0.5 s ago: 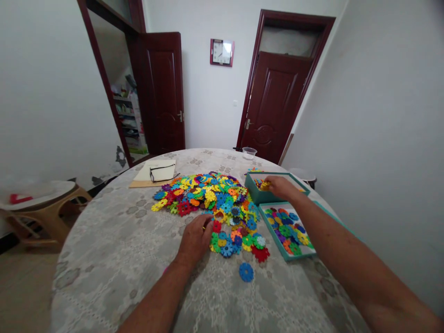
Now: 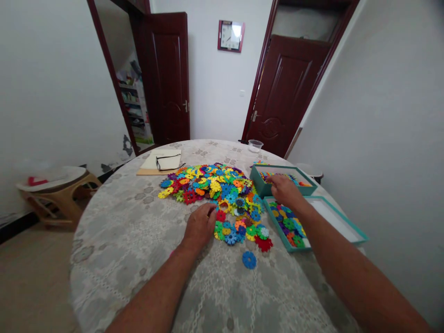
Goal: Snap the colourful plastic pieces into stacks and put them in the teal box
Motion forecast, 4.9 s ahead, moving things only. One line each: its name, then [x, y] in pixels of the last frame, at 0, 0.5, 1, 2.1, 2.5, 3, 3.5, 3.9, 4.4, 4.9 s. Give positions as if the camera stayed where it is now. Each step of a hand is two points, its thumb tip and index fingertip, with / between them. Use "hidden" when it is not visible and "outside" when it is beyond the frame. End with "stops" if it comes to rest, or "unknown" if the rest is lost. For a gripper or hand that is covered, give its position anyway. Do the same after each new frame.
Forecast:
stack of yellow plastic pieces: hidden hidden hidden [219, 217] [216, 216] [211, 213] [210, 213] [211, 214] [209, 215] [211, 212]
left hand: [214, 212]/[218, 209] [218, 221]/[220, 222] [211, 219]/[212, 210] [218, 216]/[218, 200] [218, 212]/[212, 200] [214, 207]/[209, 202] [210, 207]/[208, 202] [211, 208]/[209, 204] [209, 208]/[206, 205] [213, 209]/[211, 207]
right hand: [274, 187]/[265, 182] [229, 213]/[223, 209] [227, 212]/[225, 211] [223, 225]/[218, 215] [237, 214]/[238, 199] [238, 212]/[234, 212] [225, 219]/[225, 209] [226, 220]/[223, 211] [221, 224]/[217, 216] [221, 222]/[214, 222]

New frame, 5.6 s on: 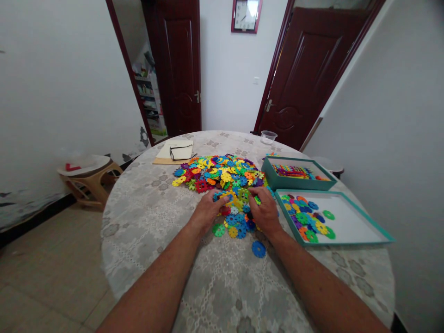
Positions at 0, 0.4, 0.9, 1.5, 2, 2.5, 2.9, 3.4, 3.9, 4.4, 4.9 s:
stack of yellow plastic pieces: [226, 199] [235, 205] [217, 199] [221, 199] [236, 206] [237, 205] [252, 193] [279, 169] hidden hidden hidden
stack of red plastic pieces: hidden hidden hidden hidden hidden hidden [275, 235] [275, 235] [275, 235] [269, 233] [264, 219]
left hand: [230, 197]/[226, 196] [234, 203]/[231, 200] [221, 190]/[217, 188] [222, 193]/[220, 187] [233, 203]/[234, 194] [233, 206]/[236, 194] [232, 201]/[233, 192] [226, 203]/[230, 197] [226, 204]/[230, 198] [243, 234]/[240, 203] [245, 236]/[245, 208]
right hand: [253, 197]/[248, 191] [242, 199]/[240, 197] [242, 208]/[239, 200] [243, 204]/[243, 202] [245, 199]/[244, 197] [235, 207]/[234, 197] [254, 192]/[250, 183] [284, 169]/[280, 167] [278, 205]/[273, 197] [268, 234]/[267, 220] [251, 216]/[250, 211]

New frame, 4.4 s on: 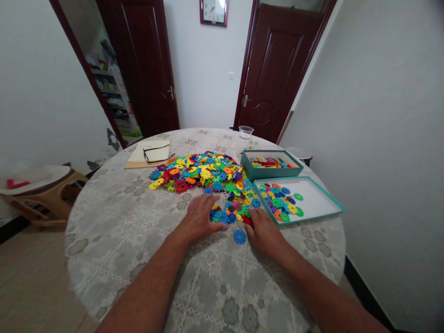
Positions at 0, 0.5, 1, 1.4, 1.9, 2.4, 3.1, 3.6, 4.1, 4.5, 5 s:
stack of red plastic pieces: [248, 221] [243, 210] [238, 199] [231, 210] [229, 211] [268, 161] [256, 162] stops
left hand: [224, 227]/[220, 198] [226, 228]/[225, 202] [224, 215]/[223, 204] [224, 214]/[226, 203] [220, 207]/[224, 205] [214, 206]/[218, 207] [211, 227]/[211, 208] [219, 214]/[219, 207] [222, 209]/[223, 206] stops
right hand: [247, 223]/[246, 210] [232, 208]/[230, 204] [241, 200]/[237, 200] [233, 207]/[230, 211] [233, 210]/[227, 212] [272, 162]/[267, 161] [231, 224]/[226, 205] [226, 218]/[225, 204] [228, 214]/[224, 209] [228, 210]/[224, 206] [228, 210]/[225, 205]

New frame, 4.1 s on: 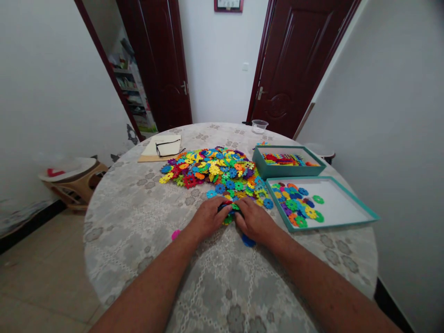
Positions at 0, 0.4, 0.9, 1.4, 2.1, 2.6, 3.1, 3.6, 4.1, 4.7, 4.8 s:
stack of blue plastic discs: [228, 207] [230, 205] [231, 205] [232, 206] [242, 197] [294, 184] [291, 189] stops
left hand: [231, 208]/[232, 205] [228, 209]/[233, 203] [228, 207]/[231, 204] [226, 206]/[231, 189] [226, 202]/[231, 191] [224, 230]/[224, 199] [228, 219]/[229, 205] [232, 213]/[234, 204] [233, 208]/[235, 204] [229, 200]/[227, 201] [229, 201]/[228, 202]
right hand: [236, 214]/[233, 207] [237, 209]/[233, 204] [237, 209]/[234, 203] [233, 213]/[228, 197] [240, 201]/[238, 194] [294, 185]/[295, 180] [239, 220]/[234, 210] [237, 218]/[236, 213] [241, 201]/[239, 208] [238, 209]/[240, 214] [239, 208]/[243, 213]

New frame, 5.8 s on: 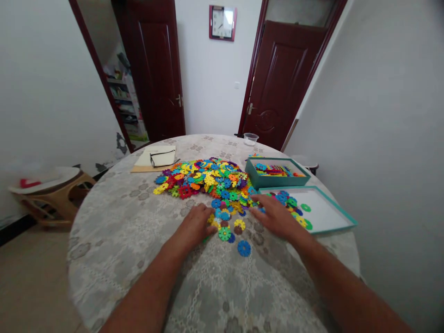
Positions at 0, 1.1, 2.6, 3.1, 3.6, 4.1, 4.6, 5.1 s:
translucent yellow plastic pieces: hidden hidden [249, 205] [252, 201] [233, 215] [254, 201] [238, 211] hidden
round blue plastic disc: [244, 248] [237, 228] stops
left hand: [213, 229]/[216, 216] [223, 227]/[225, 219] [224, 230]/[226, 220] [224, 228]/[226, 218] [227, 219]/[228, 209] [216, 212]/[222, 210] [207, 210]/[212, 207] [204, 207]/[208, 206]
right hand: [252, 210]/[249, 200] [238, 213]/[238, 213] [249, 209]/[249, 209] [252, 201]/[256, 205] [237, 215]/[241, 217] [256, 198]/[261, 204] [245, 217]/[242, 215] [255, 208]/[249, 197]

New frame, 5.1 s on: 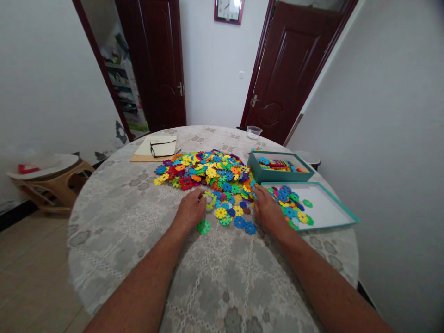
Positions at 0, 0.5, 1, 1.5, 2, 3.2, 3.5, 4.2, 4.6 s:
translucent yellow plastic pieces: hidden hidden hidden [250, 198] [246, 187] hidden hidden hidden hidden
round blue plastic disc: [239, 223] [239, 223] [239, 223] [239, 223] [239, 223] [239, 223] [239, 223] [232, 219] [231, 216]
left hand: [205, 199]/[209, 198] [206, 199]/[210, 198] [205, 199]/[209, 195] [205, 197]/[208, 192] [210, 198]/[213, 193] [218, 228]/[220, 205] [220, 221]/[221, 208] [225, 223]/[225, 211] [224, 220]/[225, 209]
right hand: [257, 201]/[252, 190] [260, 207]/[256, 202] [256, 210]/[250, 201] [257, 201]/[253, 197] [252, 187]/[249, 183] [246, 214]/[244, 206] [249, 228]/[244, 216] [237, 217]/[233, 209] [233, 219]/[232, 211]

